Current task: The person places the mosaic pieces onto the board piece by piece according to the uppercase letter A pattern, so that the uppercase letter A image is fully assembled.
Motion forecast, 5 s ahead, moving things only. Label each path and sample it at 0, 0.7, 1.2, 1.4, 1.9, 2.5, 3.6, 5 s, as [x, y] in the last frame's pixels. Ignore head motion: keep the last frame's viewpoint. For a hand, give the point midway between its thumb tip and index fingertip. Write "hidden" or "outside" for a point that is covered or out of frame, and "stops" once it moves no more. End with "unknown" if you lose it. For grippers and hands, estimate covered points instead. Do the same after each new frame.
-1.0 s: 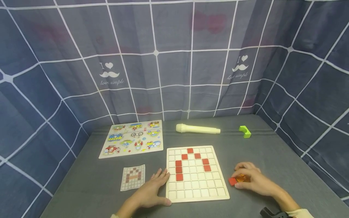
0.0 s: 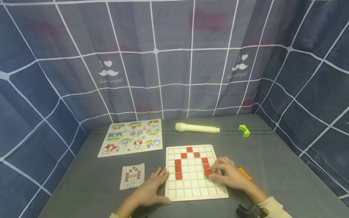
right hand: [208, 176] [208, 177] [209, 176] [208, 177] [209, 177] [221, 172] [240, 179] [245, 178]

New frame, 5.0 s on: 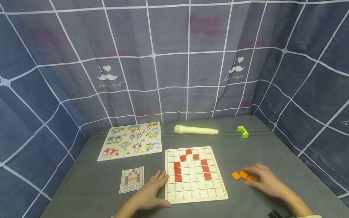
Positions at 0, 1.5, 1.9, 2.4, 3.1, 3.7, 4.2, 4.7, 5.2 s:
orange square mosaic tile: [251, 178] [239, 168] [215, 166] [193, 169] [185, 171] stops
right hand: [244, 178] [242, 172] [216, 169] [195, 173] [186, 174] stops

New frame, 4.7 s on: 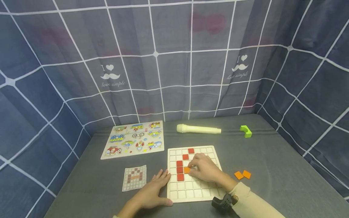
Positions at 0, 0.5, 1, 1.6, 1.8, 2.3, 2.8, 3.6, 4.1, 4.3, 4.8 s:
orange square mosaic tile: [246, 174] [246, 174] [246, 174] [246, 174] [246, 174] [246, 174] [246, 174] [246, 174] [249, 175] [250, 175] [240, 167]
right hand: [187, 173] [187, 173] [187, 174] [187, 172] [188, 172] [188, 171] [238, 167] [246, 176] [251, 179] [251, 179] [242, 172]

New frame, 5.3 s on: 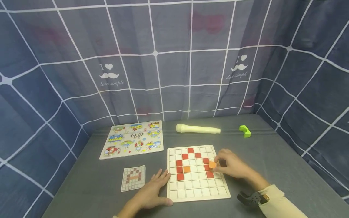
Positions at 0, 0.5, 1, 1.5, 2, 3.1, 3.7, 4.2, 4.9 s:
orange square mosaic tile: [213, 165] [208, 166] [203, 169] [196, 168] stops
right hand: [214, 169] [210, 171] [204, 173] [197, 171] [195, 171] stops

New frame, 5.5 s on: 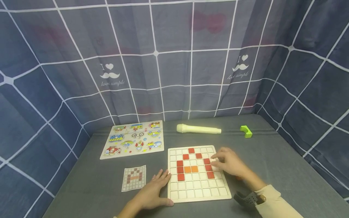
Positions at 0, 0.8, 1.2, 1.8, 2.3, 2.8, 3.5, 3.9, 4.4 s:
orange square mosaic tile: [239, 175] [239, 176] [239, 177] [240, 177] [239, 176] [236, 171] [218, 166] [206, 167] [202, 169]
right hand: [211, 163] [237, 179] [239, 180] [242, 180] [241, 180] [238, 175] [219, 170] [207, 171] [202, 172]

